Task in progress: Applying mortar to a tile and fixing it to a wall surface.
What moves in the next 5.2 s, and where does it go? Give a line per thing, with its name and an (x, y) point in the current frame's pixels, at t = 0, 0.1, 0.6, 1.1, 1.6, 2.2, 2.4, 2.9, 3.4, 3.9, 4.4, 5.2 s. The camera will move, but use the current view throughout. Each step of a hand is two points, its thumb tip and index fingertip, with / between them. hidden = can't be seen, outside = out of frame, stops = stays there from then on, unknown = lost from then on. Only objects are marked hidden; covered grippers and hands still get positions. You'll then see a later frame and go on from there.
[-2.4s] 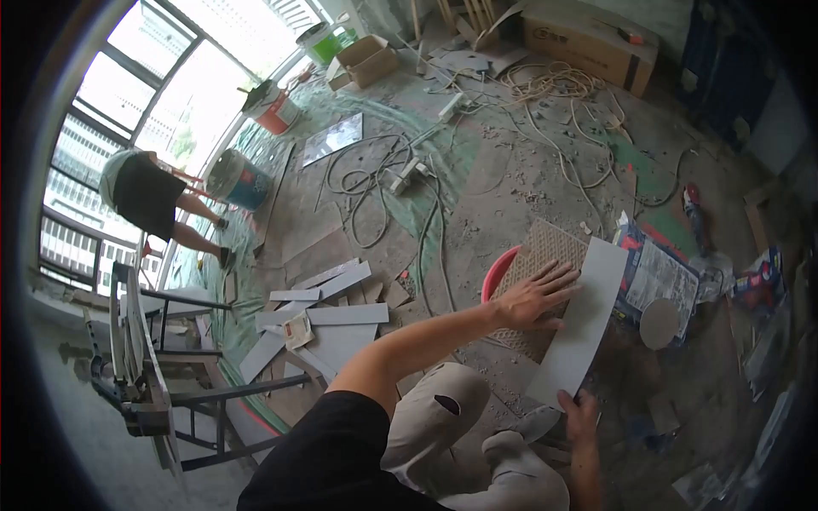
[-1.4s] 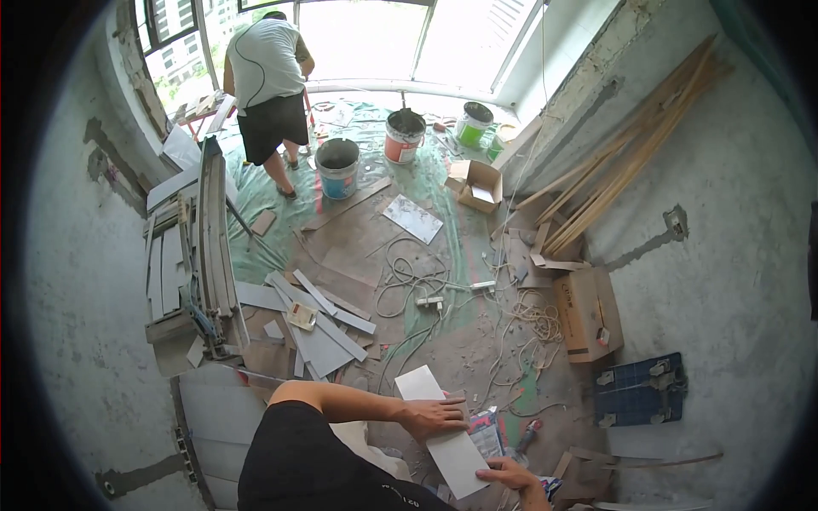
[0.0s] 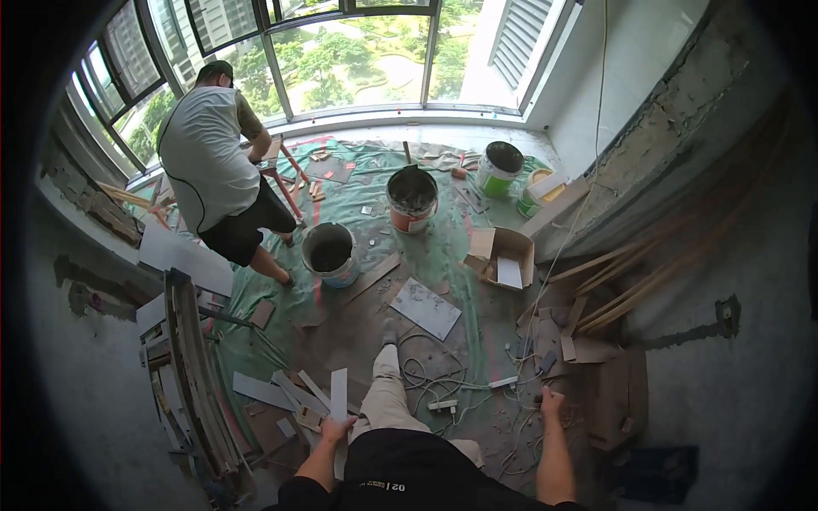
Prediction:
long narrow white tile: (339, 415) (336, 402) (364, 256) (405, 196) (420, 162) (402, 96) (425, 99) (492, 113) (484, 108) (460, 122) (448, 148) (451, 150)
left hand: (356, 421)/(341, 421) (353, 398)/(339, 403) (379, 257)/(364, 264) (421, 191)/(399, 198) (431, 153)/(410, 165) (413, 87)/(403, 101) (427, 90)/(417, 104) (481, 114)/(491, 116) (474, 105)/(485, 118) (463, 117)/(457, 127) (460, 146)/(446, 154) (463, 147)/(449, 155)
right hand: (543, 391)/(539, 397) (518, 394)/(516, 396) (541, 377)/(534, 385) (541, 162)/(542, 170) (540, 127)/(542, 131) (466, 83)/(468, 90) (443, 74)/(446, 76) (400, 74)/(402, 76) (388, 113)/(389, 114) (415, 164)/(405, 167) (400, 156)/(393, 156) (415, 180)/(416, 173)

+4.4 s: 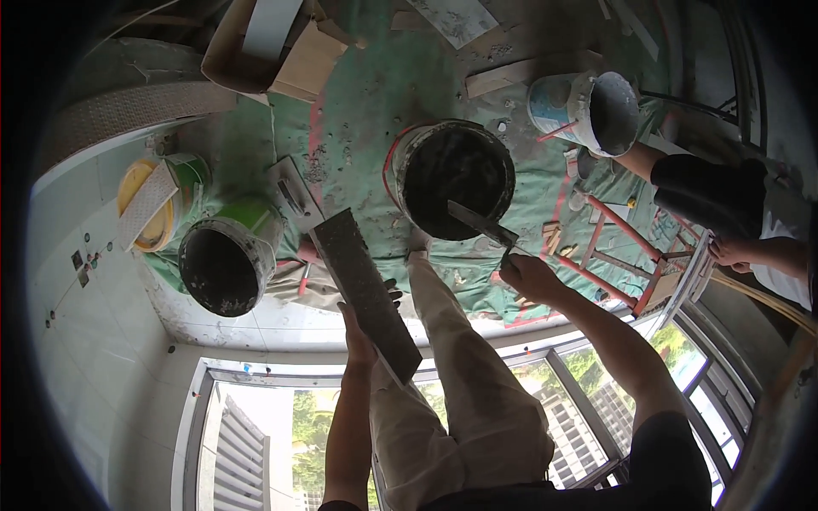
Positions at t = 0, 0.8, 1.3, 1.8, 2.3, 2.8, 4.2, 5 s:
long narrow white tile: (366, 296) (353, 294) (347, 281) (364, 271) (384, 253) (424, 239) outside outside
steel trowel with wooden handle: (486, 226) (461, 216) (479, 175) (453, 217) (502, 240) (493, 277) (617, 399) outside
left hand: (335, 302)/(370, 281) (323, 302)/(355, 281) (315, 288)/(350, 267) (330, 272)/(365, 256) (350, 252)/(390, 238) (389, 225)/(434, 216) unknown
right hand: (496, 270)/(506, 272) (457, 208)/(456, 226) (504, 210)/(506, 204) (441, 225)/(450, 236) (498, 297)/(490, 292) (466, 337)/(463, 326) (588, 412)/(576, 408) outside/(705, 510)

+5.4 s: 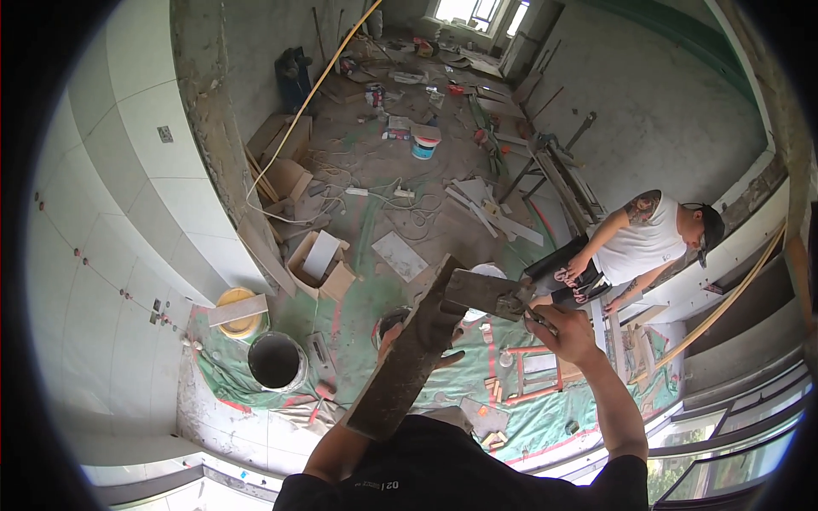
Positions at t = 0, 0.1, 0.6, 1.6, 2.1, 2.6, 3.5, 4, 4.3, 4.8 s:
long narrow white tile: (410, 349) (402, 353) (385, 362) (409, 354) (372, 346) (362, 342) (354, 333) (362, 351) (357, 345) (362, 327)
steel trowel with wooden handle: (492, 298) (485, 292) (473, 287) (471, 312) (434, 399) (421, 303) (449, 335) (406, 331) (393, 355) (385, 376)
left hand: (400, 320)/(441, 305) (386, 319)/(429, 306) (372, 328)/(416, 317) (388, 328)/(425, 314) (352, 313)/(378, 297) (337, 321)/(364, 302) (326, 311)/(361, 288) (340, 321)/(371, 303) (335, 312)/(361, 297) (334, 298)/(352, 285)
right hand: (531, 324)/(537, 311) (520, 322)/(528, 310) (506, 310)/(508, 314) (505, 339)/(494, 357) (463, 420)/(467, 417) (440, 342)/(450, 339) (483, 368)/(482, 371) (440, 332)/(449, 346) (427, 353)/(438, 368) (420, 390)/(429, 395)

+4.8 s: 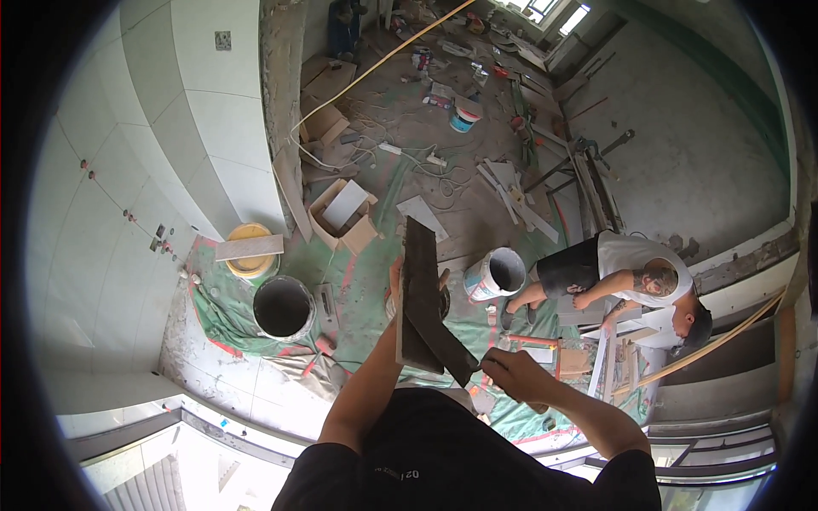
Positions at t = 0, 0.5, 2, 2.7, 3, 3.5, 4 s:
long narrow white tile: (421, 294) (429, 312) (426, 291) (429, 304) (428, 306) (412, 294) (412, 292)
steel trowel with wooden handle: (447, 350) (454, 282) (472, 301) (491, 296) (484, 303) (451, 363) (435, 381)
left hand: (396, 259)/(418, 249) (407, 270)/(433, 263) (400, 262)/(440, 246) (402, 276)/(439, 264) (409, 276)/(442, 263) (392, 265)/(413, 252) (382, 263)/(401, 255)
right hand: (485, 369)/(488, 374) (485, 302)/(494, 314) (497, 334)/(494, 344) (530, 312)/(534, 315) (516, 310)/(523, 323) (493, 376)/(496, 372) (480, 395)/(482, 393)

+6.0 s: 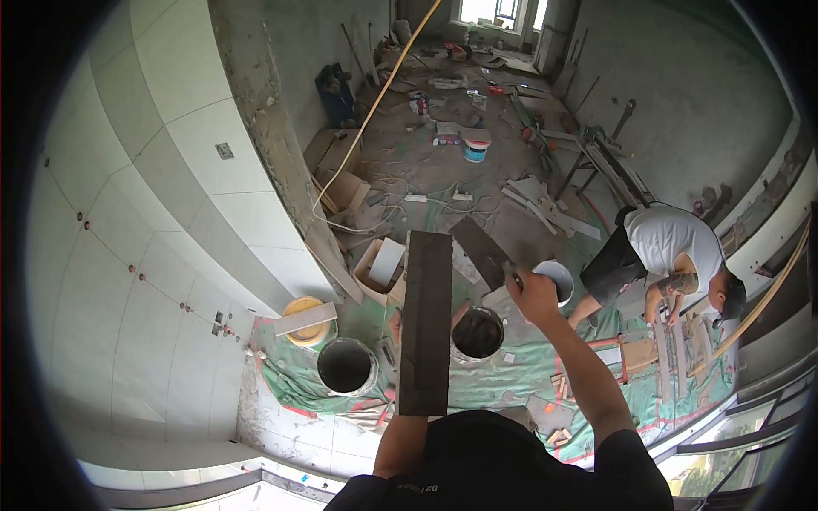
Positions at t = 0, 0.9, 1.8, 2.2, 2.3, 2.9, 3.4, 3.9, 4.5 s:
long narrow white tile: (426, 323) (418, 353) (385, 365) (359, 419) (353, 434) (310, 508) outside outside (212, 502)
steel trowel with wooden handle: (486, 255) (480, 311) hidden hidden hidden (313, 394) (152, 472) hidden (202, 472)
left hand: (394, 306)/(420, 279) (397, 331)/(417, 311) (365, 363)/(354, 347) (324, 422)/(320, 387) (319, 440)/(315, 407) outside/(277, 487) outside outside (203, 510)/(196, 487)
right hand: (509, 281)/(519, 280) (495, 326)/(506, 332) (470, 308)/(478, 310) (425, 324)/(435, 321) (420, 334)/(432, 329) (331, 397)/(346, 403) (171, 479)/(183, 481) unknown

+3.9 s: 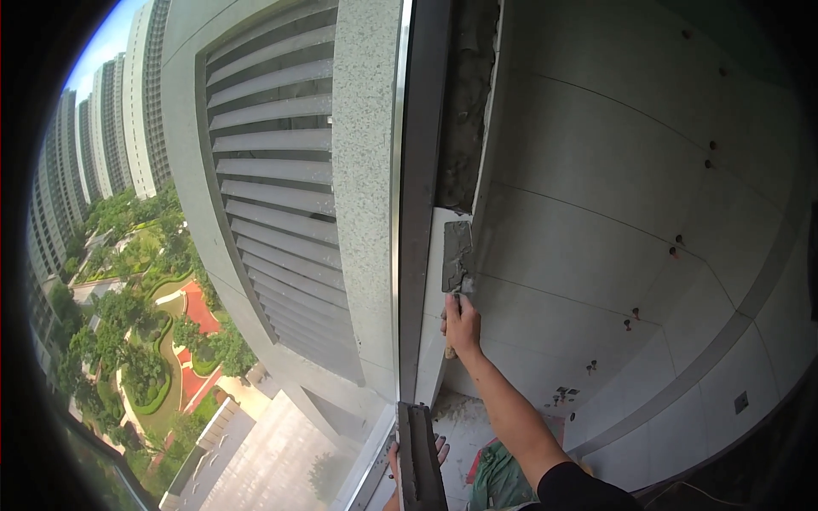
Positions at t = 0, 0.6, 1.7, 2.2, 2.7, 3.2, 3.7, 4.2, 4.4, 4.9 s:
long narrow white tile: (419, 462) (439, 431) outside outside outside outside outside outside outside outside
steel trowel with wooden handle: (458, 264) (492, 445) hidden outside outside outside outside outside outside outside
left hand: (393, 443)/(425, 429) (425, 411)/(454, 410) outside outside outside outside outside outside outside outside
right hand: (450, 293)/(447, 309) (497, 483)/(509, 475) unknown

